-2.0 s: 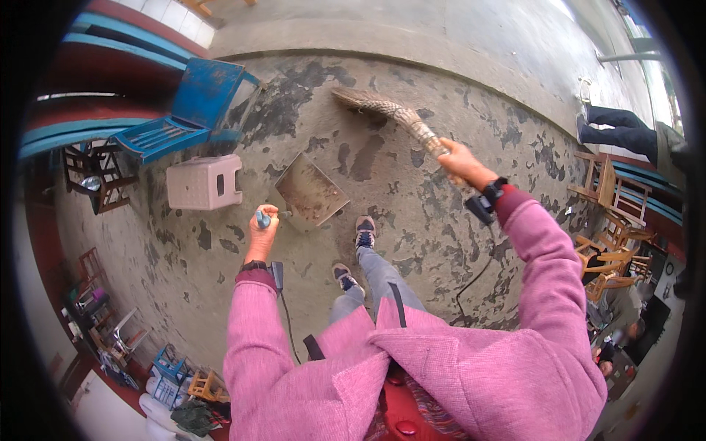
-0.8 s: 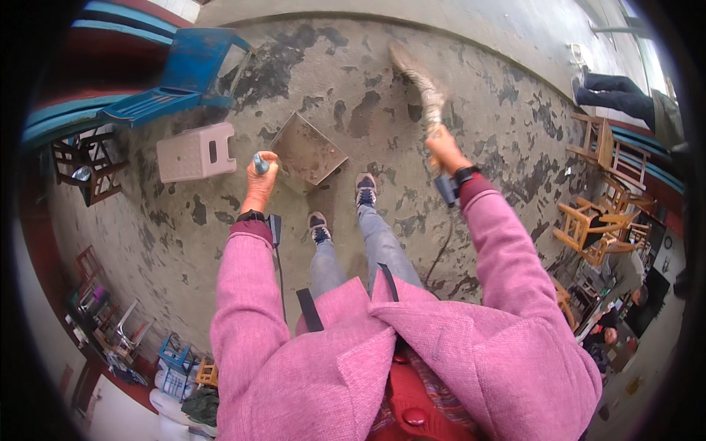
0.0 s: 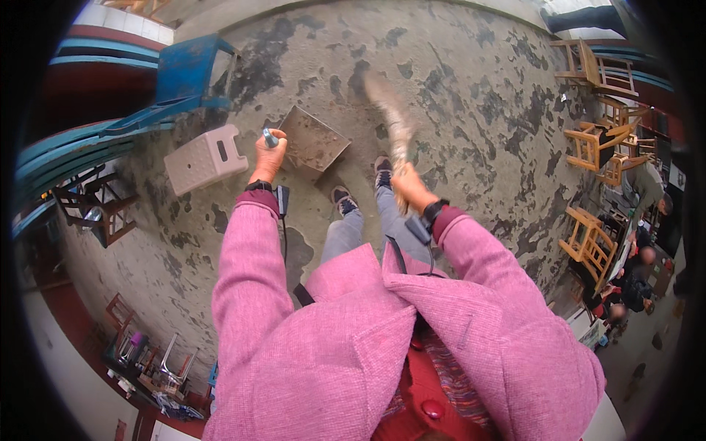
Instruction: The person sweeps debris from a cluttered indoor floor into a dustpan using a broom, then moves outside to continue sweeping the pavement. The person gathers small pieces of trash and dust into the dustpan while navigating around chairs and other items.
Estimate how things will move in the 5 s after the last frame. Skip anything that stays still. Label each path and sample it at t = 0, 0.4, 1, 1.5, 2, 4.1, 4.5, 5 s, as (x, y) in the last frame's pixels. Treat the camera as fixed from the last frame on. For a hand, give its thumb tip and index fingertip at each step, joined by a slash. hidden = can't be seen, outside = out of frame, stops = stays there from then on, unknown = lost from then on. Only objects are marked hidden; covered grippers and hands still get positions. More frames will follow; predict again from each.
straw broom: (396, 123) (379, 152) (335, 139) (365, 160) (325, 215) (523, 238) (541, 244) (587, 195)
long-handled metal dustpan: (311, 143) (310, 146) (285, 178) (285, 191) (284, 212) (502, 75) (533, 94) (552, 109)
left hand: (282, 138)/(283, 135) (278, 147)/(280, 142) (246, 195)/(245, 191) (250, 226)/(249, 223) (254, 249)/(253, 246) (544, 55)/(542, 53) (585, 75)/(583, 72) (598, 98)/(597, 96)
right hand: (398, 176)/(401, 167) (424, 199)/(417, 181) (365, 187)/(363, 170) (415, 209)/(412, 205) (376, 235)/(376, 232) (527, 238)/(525, 240) (542, 236)/(541, 237) (585, 186)/(583, 184)

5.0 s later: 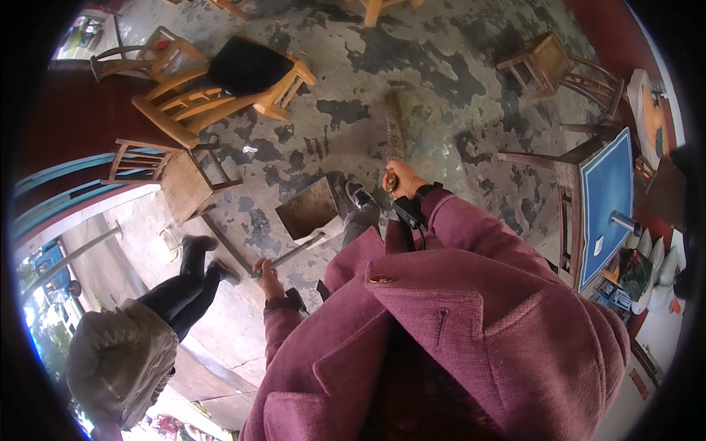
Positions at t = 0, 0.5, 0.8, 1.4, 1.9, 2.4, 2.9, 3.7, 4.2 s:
straw broom: (394, 138) (417, 105) (438, 78) (393, 46) (382, 34) outside outside outside (274, 27)
long-handled metal dustpan: (309, 212) (289, 180) stops
wooden chair with black cushion: (232, 84) (232, 84) (232, 84) (232, 84) (232, 84) (232, 84) (228, 88) (243, 109) (247, 114)
left hand: (266, 261)/(263, 259) (251, 217)/(249, 215) (244, 210)/(242, 208) (247, 220)/(243, 220) (249, 223)/(240, 223) (235, 144)/(230, 136) (195, 116)/(193, 111) (223, 145)/(224, 136) (235, 149)/(232, 149)
right hand: (389, 164)/(389, 169) (435, 126)/(438, 133) (425, 102)/(430, 104) (420, 79)/(420, 74) (387, 64)/(390, 62) (357, 11)/(360, 12) outside outside (300, 23)/(304, 26)

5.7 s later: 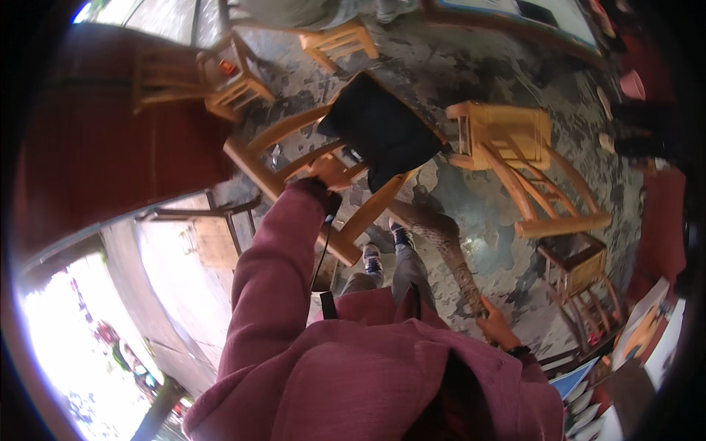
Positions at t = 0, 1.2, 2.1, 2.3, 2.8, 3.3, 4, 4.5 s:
straw broom: (447, 245) (270, 164) (293, 228) (301, 215) (290, 280) (309, 284) (271, 253) (297, 299)
left hand: (345, 179)/(340, 179) (261, 340)/(243, 342) (268, 320)/(267, 318) (268, 319)/(267, 317) (274, 316)/(273, 312) (274, 316)/(275, 313) (264, 317)/(266, 314) (264, 316)/(266, 313)
right hand: (480, 320)/(484, 294) (295, 202)/(297, 189) (346, 262)/(346, 237) (337, 252)/(339, 241) (333, 316)/(335, 308) (320, 312)/(323, 317) (291, 279)/(297, 267) (350, 328)/(345, 307)

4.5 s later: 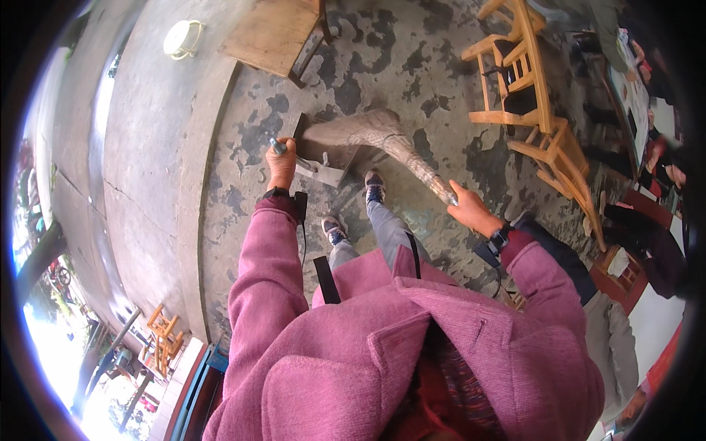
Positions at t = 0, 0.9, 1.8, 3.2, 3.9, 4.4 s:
straw broom: (388, 138) (376, 191) (313, 229) (292, 190) (216, 260) (156, 146)
long-handled metal dustpan: (324, 154) (316, 183) (271, 216) (246, 269) (233, 263) (195, 260)
left hand: (289, 142)/(292, 141) (284, 174)/(286, 171) (242, 216)/(245, 213) (224, 285)/(225, 282) (215, 283)/(216, 282) (190, 299)/(189, 297)
right hand: (451, 203)/(452, 179) (426, 249)/(425, 235) (369, 267)/(367, 251) (318, 225)/(320, 219) (242, 269)/(247, 263) (171, 161)/(177, 157)

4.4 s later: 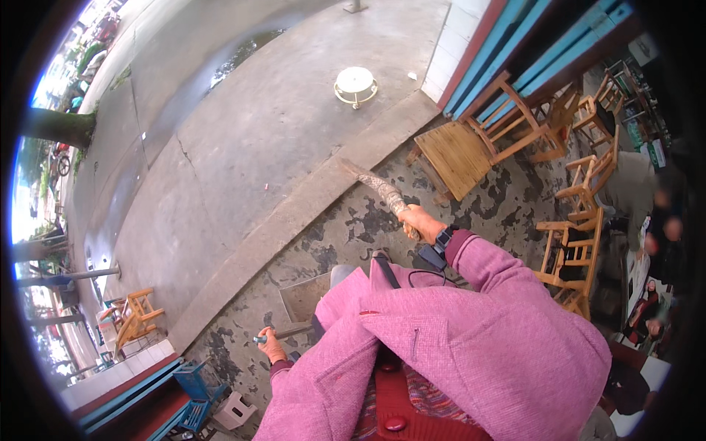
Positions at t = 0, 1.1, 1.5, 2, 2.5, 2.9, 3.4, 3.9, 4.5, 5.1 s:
straw broom: (384, 191) (393, 45) (386, 41) (324, 23) (269, 33) (284, 8) (263, 31) (237, 56) (224, 45) (193, 97)
long-handled metal dustpan: (307, 299) (257, 130) (257, 91) (258, 71) (249, 84) (248, 87) (250, 93) (239, 89) (231, 99) (240, 124)
left hand: (269, 329)/(268, 327) (207, 157)/(207, 158) (201, 105)/(201, 108) (213, 90)/(213, 93) (226, 99)/(225, 100) (225, 107)/(225, 109) (227, 112)/(227, 115) (222, 103)/(222, 105) (230, 116)/(230, 117) (241, 137)/(241, 140)
right hand: (399, 217)/(401, 216) (400, 49)/(402, 52) (385, 31)/(387, 30) (324, 34)/(325, 35) (282, 28)/(285, 30) (290, 9)/(293, 10) (272, 38)/(276, 37) (254, 35)/(256, 43) (232, 44)/(233, 45) (202, 75)/(205, 76)

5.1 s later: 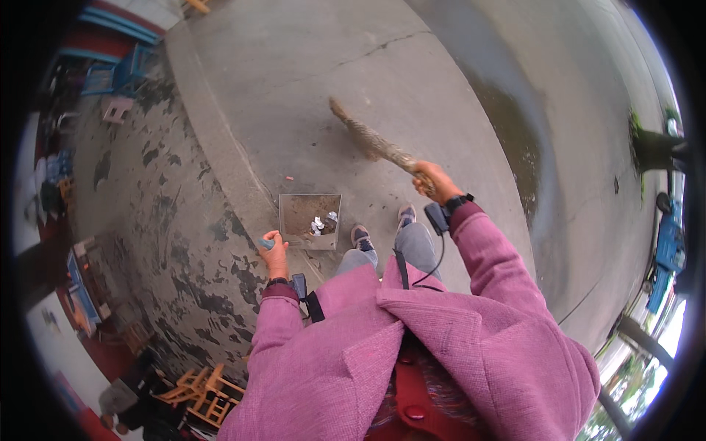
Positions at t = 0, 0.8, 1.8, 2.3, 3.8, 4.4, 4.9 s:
straw broom: (377, 143) (407, 56) (315, 70) (261, 62) (353, 203) (309, 200) (327, 191)
long-handled metal dustpan: (309, 220) (317, 176) (303, 171) (299, 184) (337, 241) (338, 255) (354, 254)
left hand: (277, 234)/(276, 232) (274, 229)/(273, 229) (275, 215)/(275, 215) (282, 236)/(281, 236) (312, 266)/(313, 266) (319, 291)/(322, 291) (355, 288)/(355, 288)
right hand: (416, 166)/(415, 168) (404, 85)/(405, 81) (345, 80)/(346, 80) (276, 73)/(277, 73) (389, 187)/(384, 184) (363, 199)/(349, 191) (379, 166)/(365, 163)

